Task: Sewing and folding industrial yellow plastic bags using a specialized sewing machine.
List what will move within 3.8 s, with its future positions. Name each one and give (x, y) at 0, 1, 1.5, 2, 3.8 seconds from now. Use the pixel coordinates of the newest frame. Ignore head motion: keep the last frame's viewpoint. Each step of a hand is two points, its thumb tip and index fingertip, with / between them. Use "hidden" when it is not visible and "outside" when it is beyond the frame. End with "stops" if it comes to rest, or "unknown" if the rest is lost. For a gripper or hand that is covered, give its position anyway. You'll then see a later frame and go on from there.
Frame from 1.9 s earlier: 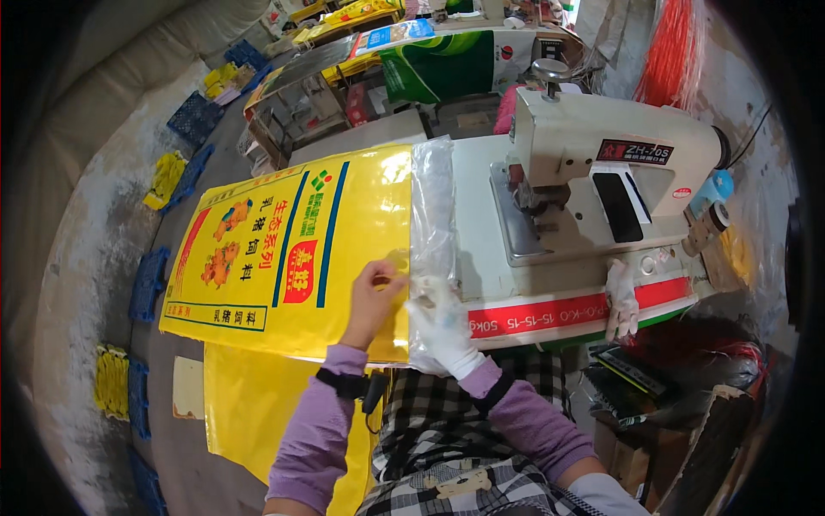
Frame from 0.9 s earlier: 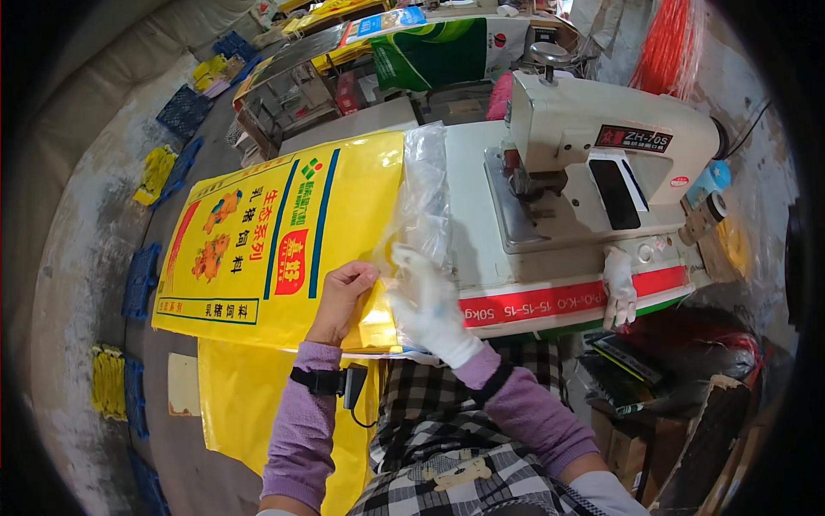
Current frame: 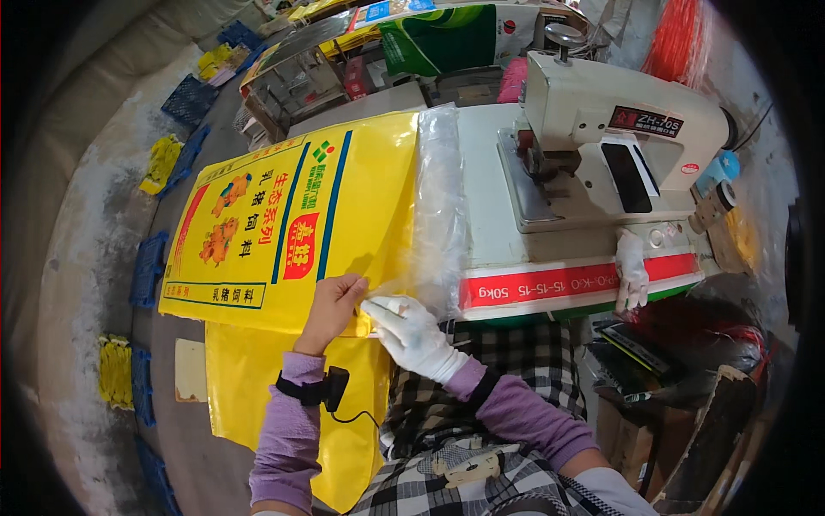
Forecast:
yellow printed plastic bag: (299, 227) (289, 273) (285, 276) (257, 305) (380, 236)
left hand: (367, 283)/(362, 295) (287, 445)/(282, 449) (266, 459)/(263, 458) (150, 238)/(168, 227) (466, 421)/(449, 423)
right hand: (384, 326)/(369, 304) (460, 195)/(487, 166) (448, 206)/(446, 204) (365, 413)/(330, 389) (459, 318)/(456, 301)

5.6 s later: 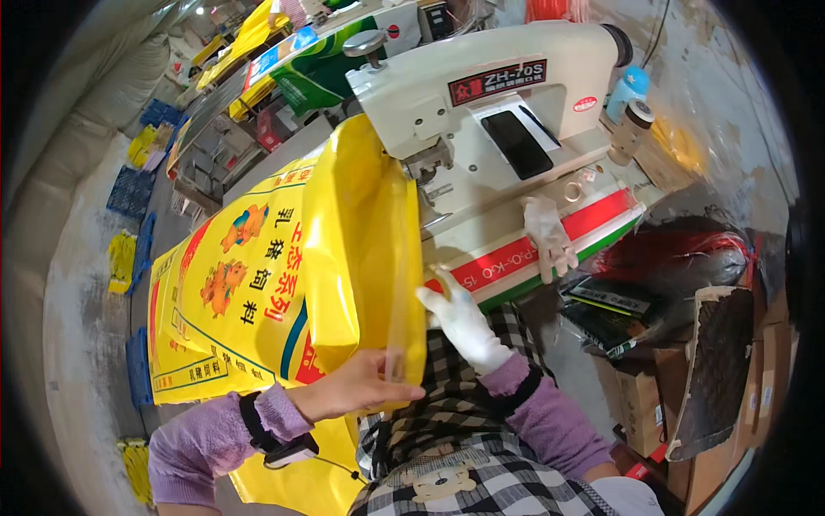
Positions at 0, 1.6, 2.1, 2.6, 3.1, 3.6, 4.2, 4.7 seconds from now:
yellow printed plastic bag: (294, 277) (333, 239) (301, 233) (252, 252) (251, 294) (252, 294) (276, 308) (289, 289)
left hand: (418, 396)/(414, 381) (438, 420)/(443, 410) (214, 185)/(214, 156) (82, 277)/(80, 266) (421, 244)/(425, 213) (424, 235)/(412, 204) (446, 294)/(446, 269) (267, 414)/(244, 373)
right hand: (422, 289)/(431, 280) (411, 240)/(415, 227) (456, 305)/(446, 277) (368, 407)/(358, 381) (433, 420)/(446, 413) (443, 426)/(446, 415) (458, 412)/(457, 403) (460, 357)/(458, 346)

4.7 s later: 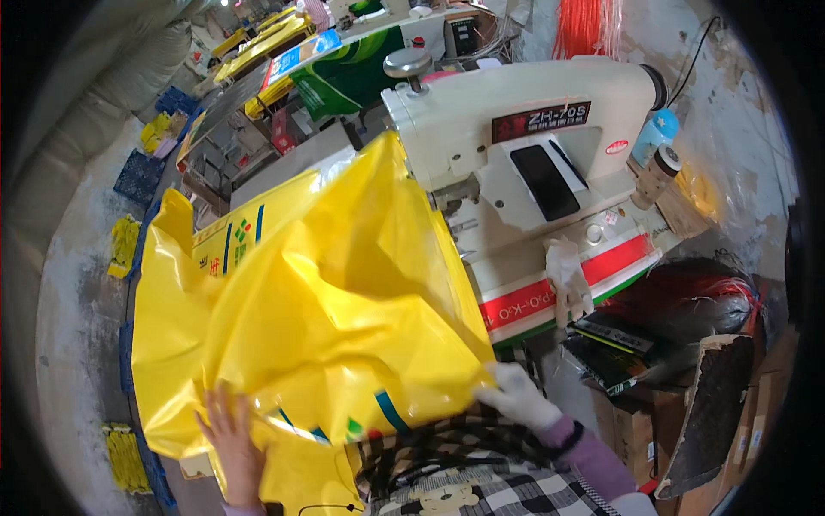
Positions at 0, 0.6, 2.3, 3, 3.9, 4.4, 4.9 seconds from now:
yellow printed plastic bag: (303, 322) (234, 316) (287, 446) (186, 497) stops
yellow printed plastic bag: (251, 226) (251, 226) (251, 226) (221, 323) (215, 327) (208, 341) (214, 386)
left hand: (268, 438)/(247, 397) (193, 409)/(193, 403) outside/(341, 515) (326, 323)/(334, 317) (314, 348)/(312, 345) (304, 390)/(297, 396) outside/(272, 510)
right hand: (471, 397)/(469, 385) (338, 429)/(330, 416) (373, 409)/(369, 402) (369, 317)/(360, 305) (320, 359)/(318, 342) (329, 410)/(314, 396) (365, 278)/(385, 245)

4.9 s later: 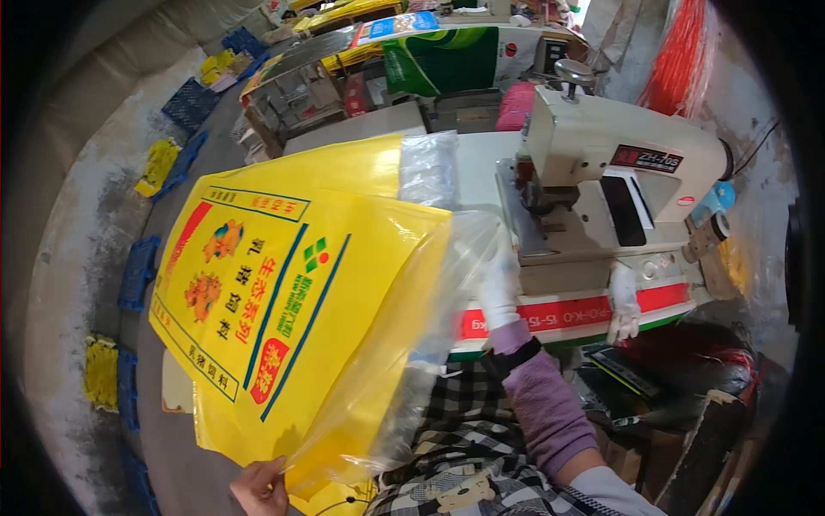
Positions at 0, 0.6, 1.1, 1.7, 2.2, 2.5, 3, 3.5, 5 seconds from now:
yellow printed plastic bag: (290, 310) (291, 316) (275, 320) (400, 277) (397, 239) (382, 168) (372, 249) (394, 257) (406, 220)
left hand: (273, 475)/(280, 465) (261, 479)/(264, 470) (207, 198)/(210, 190) (494, 198)/(508, 198) (507, 260)/(515, 248) (391, 240)/(384, 227) (488, 404)/(489, 403) (502, 426)/(518, 423) (460, 231)/(468, 214)
right hand: (458, 246)/(484, 221) (459, 262)/(457, 244) (413, 383)/(395, 357) (556, 414)/(559, 393) (536, 376)/(536, 351) (528, 275)/(531, 252) (524, 340)/(524, 318) (535, 415)/(542, 381) (518, 330)/(542, 291)

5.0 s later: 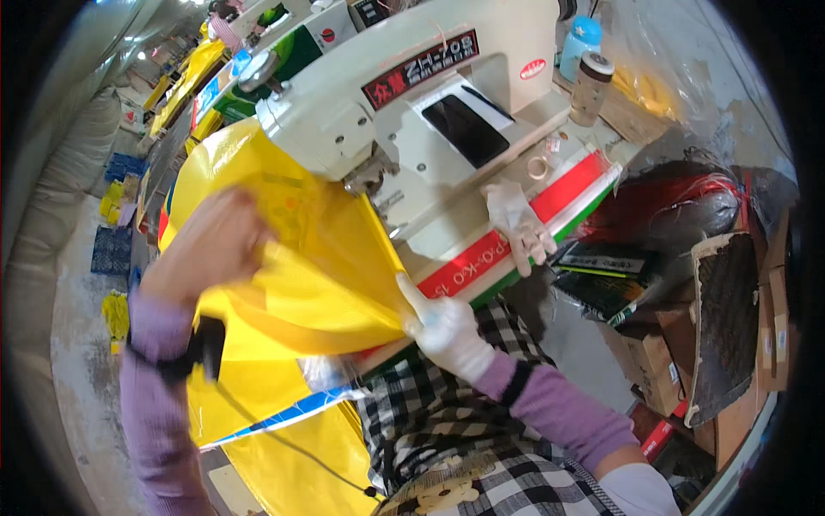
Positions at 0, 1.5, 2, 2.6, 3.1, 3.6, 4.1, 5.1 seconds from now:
yellow printed plastic bag: (290, 264) (282, 327) (275, 323) (239, 251) (242, 302) (239, 286) (233, 331) (262, 347)
left hand: (275, 285)/(275, 263) (435, 426)/(435, 414) (423, 406)/(402, 392) (237, 296)/(239, 294) (115, 268)/(103, 214) (92, 263)/(90, 279) (142, 385)/(132, 372) (363, 295)/(355, 276)
right hand: (410, 321)/(409, 272) (465, 395)/(455, 376) (447, 363)/(433, 312) (377, 256)/(365, 224) (455, 400)/(446, 380) (425, 405)/(412, 369) (413, 443)/(400, 433) (359, 301)/(363, 295)

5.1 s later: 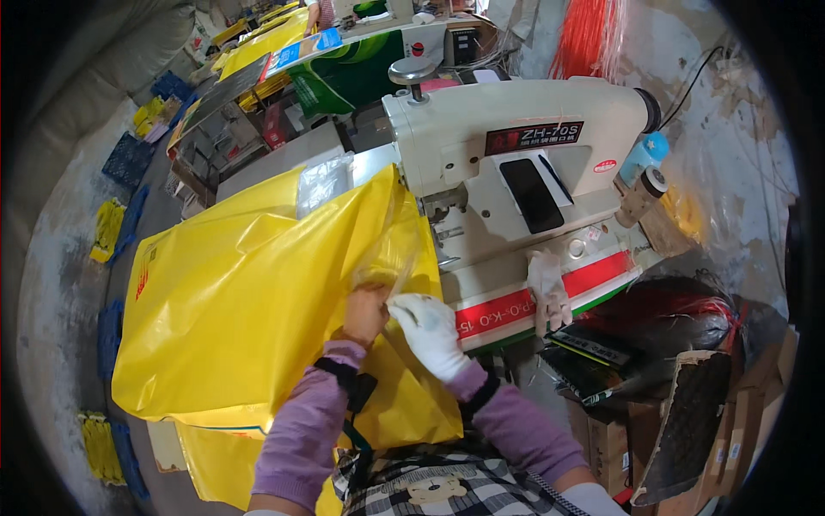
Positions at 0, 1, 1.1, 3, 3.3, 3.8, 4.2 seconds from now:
yellow printed plastic bag: (277, 316) (287, 315) (287, 315) (254, 325) (230, 352) (247, 489) (280, 458)
left hand: (388, 304)/(388, 284) (429, 269)/(424, 251) (431, 266)/(424, 248) (295, 473)/(305, 461) (280, 496)/(288, 495) outside outside
right hand: (396, 309)/(401, 305) (450, 433)/(444, 420) (444, 440)/(442, 425) (312, 435)/(305, 431) (358, 295)/(347, 272) (314, 418)/(294, 416) (370, 366)/(362, 358)

